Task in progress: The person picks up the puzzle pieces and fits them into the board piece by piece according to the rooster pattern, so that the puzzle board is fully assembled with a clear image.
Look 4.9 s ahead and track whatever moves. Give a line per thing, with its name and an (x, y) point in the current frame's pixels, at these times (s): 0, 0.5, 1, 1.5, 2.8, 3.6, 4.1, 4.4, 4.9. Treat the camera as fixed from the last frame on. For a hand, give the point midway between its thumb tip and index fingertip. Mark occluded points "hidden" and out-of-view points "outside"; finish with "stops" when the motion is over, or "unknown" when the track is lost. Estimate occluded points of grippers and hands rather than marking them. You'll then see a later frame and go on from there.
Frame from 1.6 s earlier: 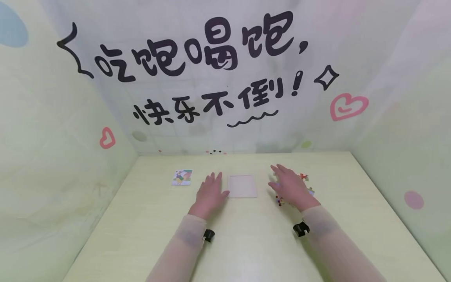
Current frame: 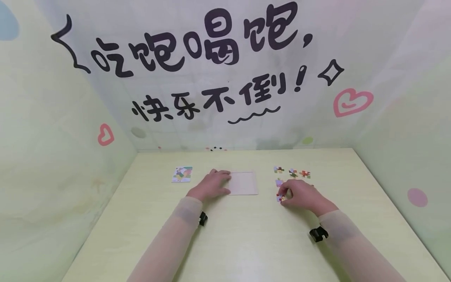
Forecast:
purple, red and white puzzle piece: (280, 198) (280, 199) (279, 199) (271, 192) (239, 179) (235, 176) stops
right hand: (282, 202) (282, 201) (283, 200) (275, 194) (241, 180) (238, 178) (237, 178) (237, 178) (241, 179)

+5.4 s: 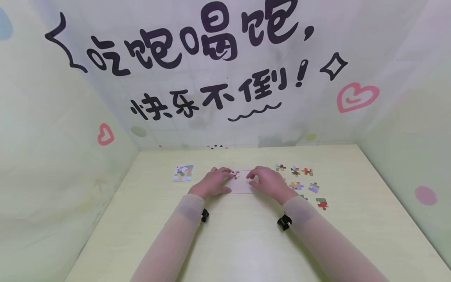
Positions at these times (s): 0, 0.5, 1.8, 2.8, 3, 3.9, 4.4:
light blue puzzle piece: (304, 197) hidden (299, 198) (299, 199) (299, 199) (288, 193) (271, 185)
right hand: (249, 183) (265, 185) (301, 200) (302, 202) (302, 202) (291, 195) (273, 188)

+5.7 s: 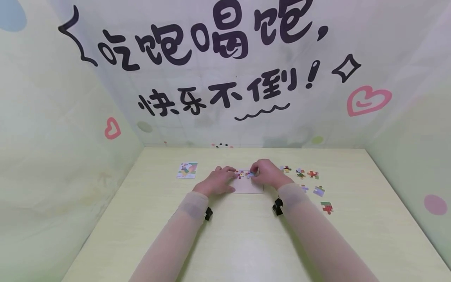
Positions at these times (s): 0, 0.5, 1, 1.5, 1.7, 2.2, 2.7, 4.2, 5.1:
right hand: (252, 176) (249, 175) (248, 175) (249, 175) (249, 175) (250, 176) (255, 177) (298, 190) (321, 204)

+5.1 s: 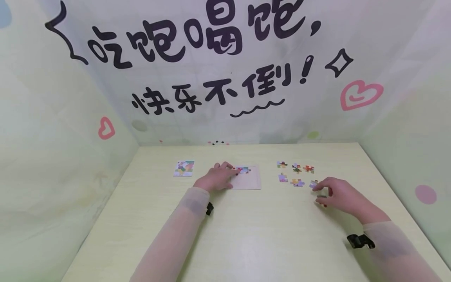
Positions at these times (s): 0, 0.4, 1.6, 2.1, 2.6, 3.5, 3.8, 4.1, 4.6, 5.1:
red and green puzzle piece: (322, 201) (323, 199) (322, 200) (320, 203) (320, 202) (315, 200) (305, 195) (296, 191) (280, 182) (265, 175)
right hand: (317, 198) (325, 203) (325, 204) (323, 203) (321, 205) (319, 201) (309, 196) (300, 193) (284, 184) (269, 176)

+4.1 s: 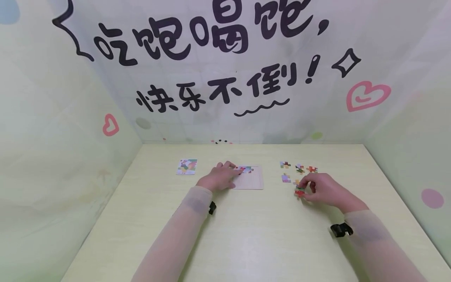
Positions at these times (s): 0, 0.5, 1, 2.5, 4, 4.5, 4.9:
red and green puzzle piece: (300, 192) (283, 182) (269, 175) (256, 169) stops
right hand: (304, 194) (288, 184) (272, 176) (257, 172) stops

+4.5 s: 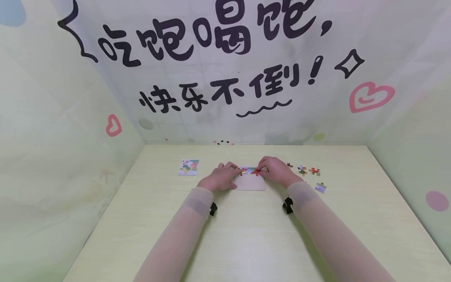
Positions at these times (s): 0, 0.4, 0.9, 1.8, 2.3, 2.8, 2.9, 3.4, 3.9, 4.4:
right hand: (259, 173) (260, 173) (269, 170) (291, 166) (291, 167) stops

